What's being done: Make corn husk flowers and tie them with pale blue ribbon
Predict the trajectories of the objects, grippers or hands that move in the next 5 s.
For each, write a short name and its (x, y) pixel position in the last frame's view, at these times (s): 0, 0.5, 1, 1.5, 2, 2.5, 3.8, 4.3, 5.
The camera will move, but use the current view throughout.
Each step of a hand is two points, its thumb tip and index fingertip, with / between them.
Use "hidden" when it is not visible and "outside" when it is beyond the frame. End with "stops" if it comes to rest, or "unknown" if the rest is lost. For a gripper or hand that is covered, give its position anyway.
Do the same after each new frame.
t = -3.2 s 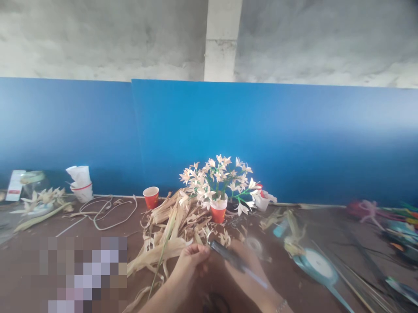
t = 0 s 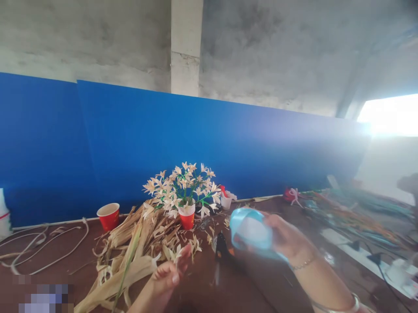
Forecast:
roll of pale blue ribbon: (251, 232) (234, 231) (225, 216) (216, 215) stops
small corn husk flower sprig: (174, 259) (166, 273) (169, 265) (166, 264) (169, 263) (173, 264) (187, 264) (172, 246) (176, 248)
left hand: (182, 275)/(178, 283) (170, 300)/(170, 300) (166, 291)/(169, 298) (164, 289)/(168, 293) (165, 286)/(169, 291) (171, 285)/(173, 292) (183, 276)/(178, 283) (173, 253)/(171, 262) (180, 258)/(176, 266)
right hand: (260, 220)/(237, 214) (235, 229)/(225, 224) (228, 210)/(227, 203) (187, 261)/(178, 260) (203, 245)/(205, 256) (181, 248)/(171, 256) (180, 271)/(180, 270) (185, 250)/(186, 258) (185, 249)/(182, 251)

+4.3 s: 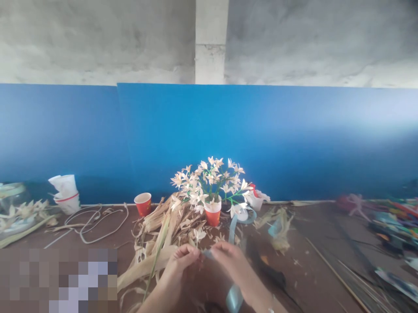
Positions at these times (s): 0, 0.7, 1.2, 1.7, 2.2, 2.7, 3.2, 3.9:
small corn husk flower sprig: (199, 242) (202, 245) (198, 242) (202, 242) (203, 243) (207, 251) stops
left hand: (200, 249)/(197, 257) (207, 256)/(202, 262) (201, 249)/(198, 258) (203, 253)/(200, 260) (205, 254)/(202, 263) (210, 259)/(206, 267) (212, 261)/(206, 267) (213, 263)/(207, 269)
right hand: (212, 248)/(212, 256) (212, 247)/(208, 249) (212, 252)/(207, 254) (210, 251)/(205, 252) (211, 252)/(215, 256) stops

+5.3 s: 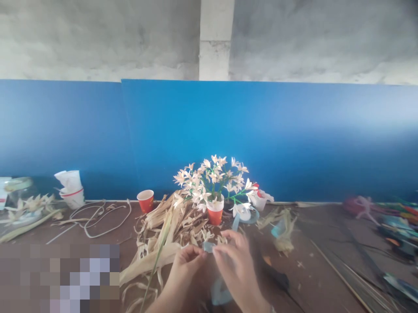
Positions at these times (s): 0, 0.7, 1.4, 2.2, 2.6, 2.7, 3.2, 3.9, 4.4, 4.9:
small corn husk flower sprig: (207, 241) (213, 247) (211, 250) (212, 245) (213, 244) (213, 244) (207, 248) (205, 244) stops
left hand: (209, 252)/(205, 258) (216, 259)/(213, 267) (209, 253)/(209, 254) (205, 252)/(203, 254) (203, 248)/(206, 253) (206, 251)/(206, 253) (210, 253)/(208, 259) (205, 249)/(205, 256) stops
right hand: (218, 251)/(215, 251) (215, 252)/(210, 255) (216, 256)/(216, 262) (213, 251)/(213, 259) (215, 249)/(214, 257) (215, 250)/(214, 256) (211, 256)/(210, 262) (210, 255)/(207, 262) (207, 256)/(206, 264) (207, 252)/(206, 261)

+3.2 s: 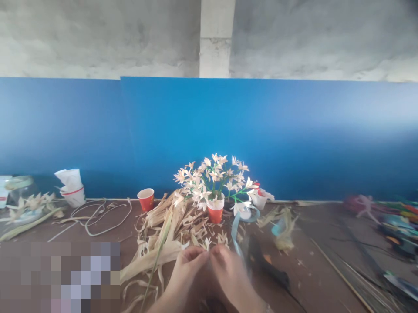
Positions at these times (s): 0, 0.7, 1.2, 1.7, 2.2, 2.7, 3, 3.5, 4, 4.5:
left hand: (210, 251)/(209, 257) (206, 247)/(205, 254) (205, 248)/(202, 253) stops

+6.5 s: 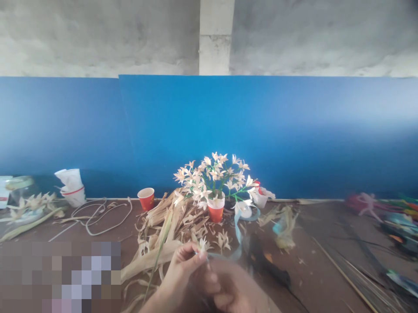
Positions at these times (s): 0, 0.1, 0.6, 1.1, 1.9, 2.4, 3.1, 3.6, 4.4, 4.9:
small corn husk flower sprig: (203, 249) (203, 249) (203, 244) (205, 242) (206, 247) (208, 249) (204, 258) (208, 250) (218, 271) (213, 262)
left hand: (206, 254)/(200, 258) (206, 256)/(199, 259) (206, 248)/(202, 256) (207, 249)/(205, 256) (210, 251)/(206, 258) (212, 256)/(209, 264) (206, 273)/(205, 272) (210, 251)/(207, 242) (215, 260)/(209, 266) (209, 255)/(206, 262)
right hand: (212, 267)/(209, 270) (209, 269)/(209, 273) (207, 257)/(213, 265) (213, 254)/(213, 264) (210, 250)/(208, 249) (212, 252)/(211, 249) (219, 269)/(210, 271) (220, 254)/(218, 259) (211, 262)/(215, 278) (212, 262)/(211, 259)

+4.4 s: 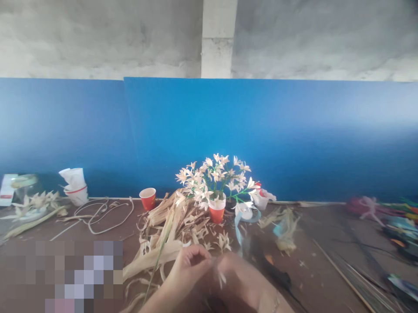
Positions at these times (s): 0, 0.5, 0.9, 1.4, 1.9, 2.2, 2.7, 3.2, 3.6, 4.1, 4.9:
small corn husk flower sprig: (219, 271) (214, 262) (211, 255) (215, 268) (212, 259) (211, 255) (211, 254) (211, 254) (211, 254) (211, 254) (216, 272)
left hand: (216, 260)/(210, 266) (209, 255)/(206, 262) (210, 256)/(208, 257) (213, 258)/(208, 263) (211, 258)/(207, 264) (210, 257)/(208, 258) (210, 258)/(207, 264) (212, 256)/(207, 259) (212, 256)/(208, 257) (211, 254)/(207, 259) (212, 257)/(207, 265)
right hand: (212, 262)/(216, 279) (213, 262)/(212, 259) (219, 257)/(216, 262) (215, 265)/(214, 271) (218, 261)/(215, 264) (217, 260)/(215, 265) (216, 264)/(213, 261) (217, 256)/(216, 263) (218, 255)/(216, 261) (216, 257)/(214, 264) (212, 266)/(212, 278)

